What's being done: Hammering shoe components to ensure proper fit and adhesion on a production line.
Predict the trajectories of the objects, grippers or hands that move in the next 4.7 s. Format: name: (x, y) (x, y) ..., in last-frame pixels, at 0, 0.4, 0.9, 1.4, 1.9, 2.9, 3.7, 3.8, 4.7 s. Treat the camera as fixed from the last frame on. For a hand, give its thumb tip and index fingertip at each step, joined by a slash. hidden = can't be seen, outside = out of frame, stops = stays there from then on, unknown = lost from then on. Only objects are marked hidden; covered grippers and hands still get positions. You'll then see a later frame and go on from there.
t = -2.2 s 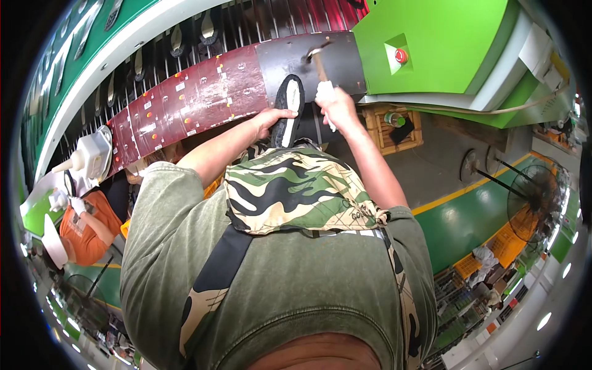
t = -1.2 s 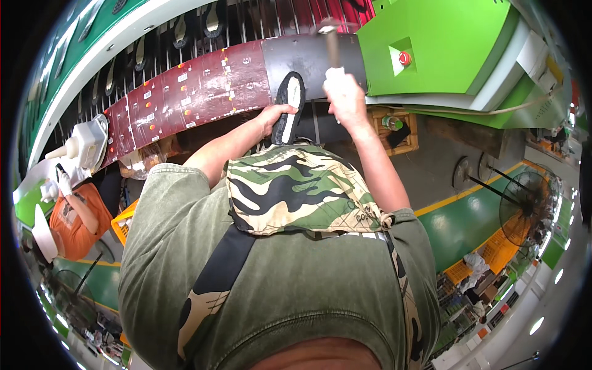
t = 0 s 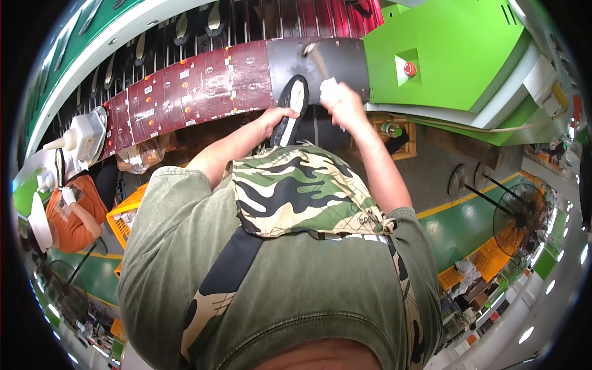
hammer with white-wrapped handle: (325, 76) (336, 84) (349, 63) (359, 54) (341, 79) (311, 94) (352, 81) (345, 79) (372, 61)
black shoe with white insole: (291, 109) (290, 110) (289, 110) (288, 110) (290, 109) (286, 110) (266, 67) (275, 61) (296, 81)
left hand: (297, 115)/(296, 118) (295, 117)/(294, 119) (294, 115)/(292, 117) (293, 116)/(292, 119) (295, 116)/(294, 118) (290, 118)/(290, 120) (270, 65)/(267, 58) (273, 61)/(265, 54) (283, 108)/(278, 102)
right hand: (323, 99)/(330, 97) (327, 106)/(331, 105) (334, 84)/(341, 84) (332, 74)/(335, 70) (326, 95)/(333, 91) (307, 115)/(315, 114) (339, 102)/(346, 100) (332, 100)/(340, 97) (355, 83)/(360, 82)

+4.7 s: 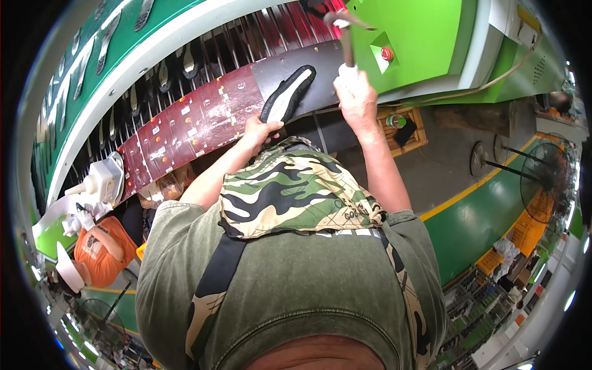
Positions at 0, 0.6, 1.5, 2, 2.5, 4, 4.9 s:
hammer with white-wrapped handle: (349, 57) (353, 79) (322, 91) (324, 99) (323, 85) (326, 82) (330, 119)
black shoe with white insole: (288, 95) (291, 95) (287, 92) (290, 88) (287, 86) (286, 89) (226, 39)
left hand: (281, 123)/(276, 118) (286, 124)/(280, 119) (285, 119)/(280, 117) (286, 116)/(280, 113) (284, 112)/(279, 111) (284, 117)/(277, 113) (232, 39)/(232, 40)
right hand: (338, 82)/(343, 80) (331, 94)/(341, 88) (320, 112)/(329, 104) (317, 117)/(324, 111) (316, 111)/(322, 105) (322, 103)/(329, 100) (322, 140)/(331, 136)

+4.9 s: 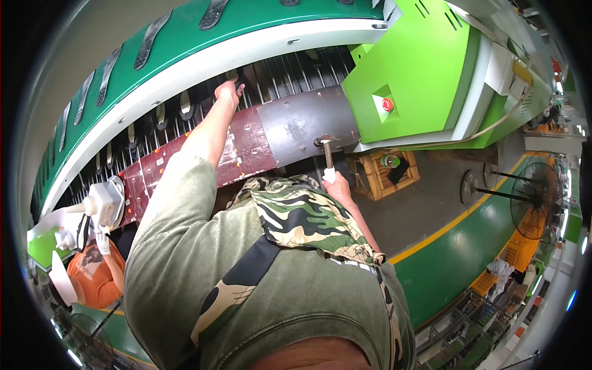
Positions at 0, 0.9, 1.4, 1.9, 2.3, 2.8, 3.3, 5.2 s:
hammer with white-wrapped handle: (328, 161) (329, 164) (328, 167) (334, 153) (335, 130) (337, 118) (330, 108) (341, 151)
black shoe with white insole: (231, 78) (237, 77) (249, 77) stops
left hand: (236, 77)/(236, 79) (232, 81)/(236, 79) (247, 119)/(252, 122) (254, 227)/(253, 231) (291, 240)/(295, 240) (265, 249)/(262, 242) (266, 251)/(265, 246) (287, 138)/(286, 128)
right hand: (322, 181)/(330, 178) (325, 185)/(332, 179) (325, 187)/(331, 183) (330, 175)/(333, 171) (329, 147)/(334, 146) (331, 133)/(336, 131) (324, 119)/(327, 119) (330, 164)/(334, 161)

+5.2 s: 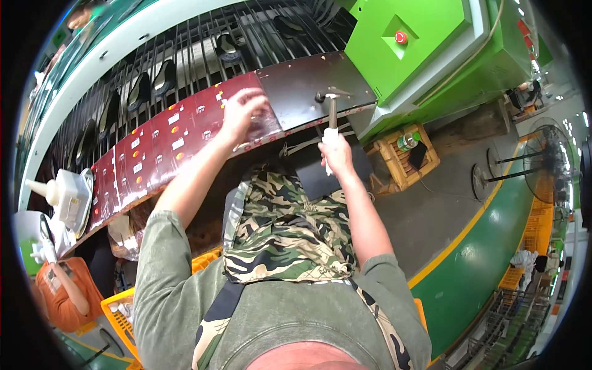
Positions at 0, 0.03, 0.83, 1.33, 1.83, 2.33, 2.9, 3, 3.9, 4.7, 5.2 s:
hammer with white-wrapped handle: (332, 123) (332, 124) (326, 136) (344, 144) (359, 190) (365, 179) (365, 171) (370, 167) (333, 188) (358, 172) (328, 188)
black shoe with white insole: (289, 26) (289, 26) (285, 29) (275, 77) (319, 163) (337, 164) (334, 156) (332, 152) (301, 197) stops
left hand: (264, 104)/(263, 98) (264, 90)/(263, 85) (287, 36)/(287, 35) (242, 81)/(247, 77) (299, 155)/(300, 147) (336, 161)/(338, 146) (335, 163)/(336, 141) (332, 158)/(332, 138) (306, 193)/(304, 193) stops
right hand: (321, 141)/(326, 138) (320, 144)/(325, 141) (317, 159)/(322, 153) (331, 162)/(334, 161) (345, 204)/(347, 202) (361, 201)/(366, 193) (357, 198)/(363, 192) (359, 194)/(363, 189) (326, 204)/(330, 200) (342, 183)/(349, 180) (329, 200)/(336, 192)

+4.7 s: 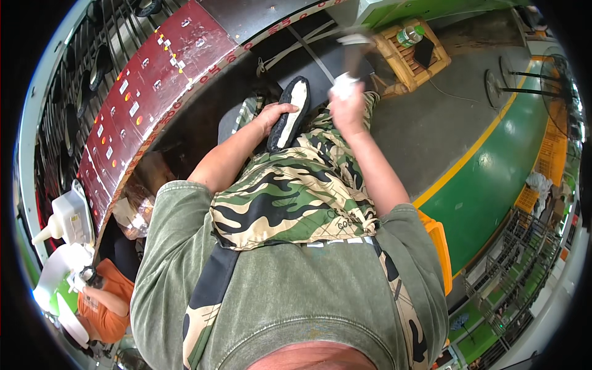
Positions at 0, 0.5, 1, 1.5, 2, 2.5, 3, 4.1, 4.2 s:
hammer with white-wrapped handle: (349, 74) (317, 98) (323, 92) (348, 71) (333, 82) (330, 94) (345, 96) (316, 86) (320, 80)
black shoe with white insole: (289, 113) (287, 118) (286, 117) (285, 116) (282, 108) (277, 104) (266, 97) (277, 102) (280, 101)
left hand: (292, 110)/(293, 112) (293, 110)/(294, 112) (292, 112)/(293, 113) (290, 112)/(291, 113) (284, 100)/(286, 99) (261, 96)/(256, 91) (241, 104)/(238, 94) (269, 125)/(266, 119) (267, 125)/(265, 119)
right hand: (331, 91)/(339, 85) (321, 112)/(328, 101) (323, 114)/(327, 110) (337, 93)/(342, 90) (322, 105)/(327, 100) (323, 118)/(327, 113) (333, 118)/(337, 113) (325, 112)/(332, 102) (324, 107)/(330, 96)

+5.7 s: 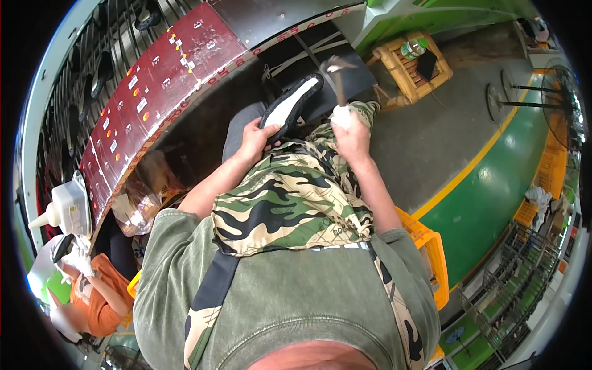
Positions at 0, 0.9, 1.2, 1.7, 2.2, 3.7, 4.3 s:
black shoe with white insole: (291, 105) (285, 109) (251, 53) outside stops
black shoe with white insole: hidden outside outside outside outside (319, 97) (313, 76)
left hand: (278, 126)/(275, 121) (271, 125)/(269, 123) (217, 90)/(222, 85) outside outside (267, 111)/(277, 107) (307, 71)/(309, 54)

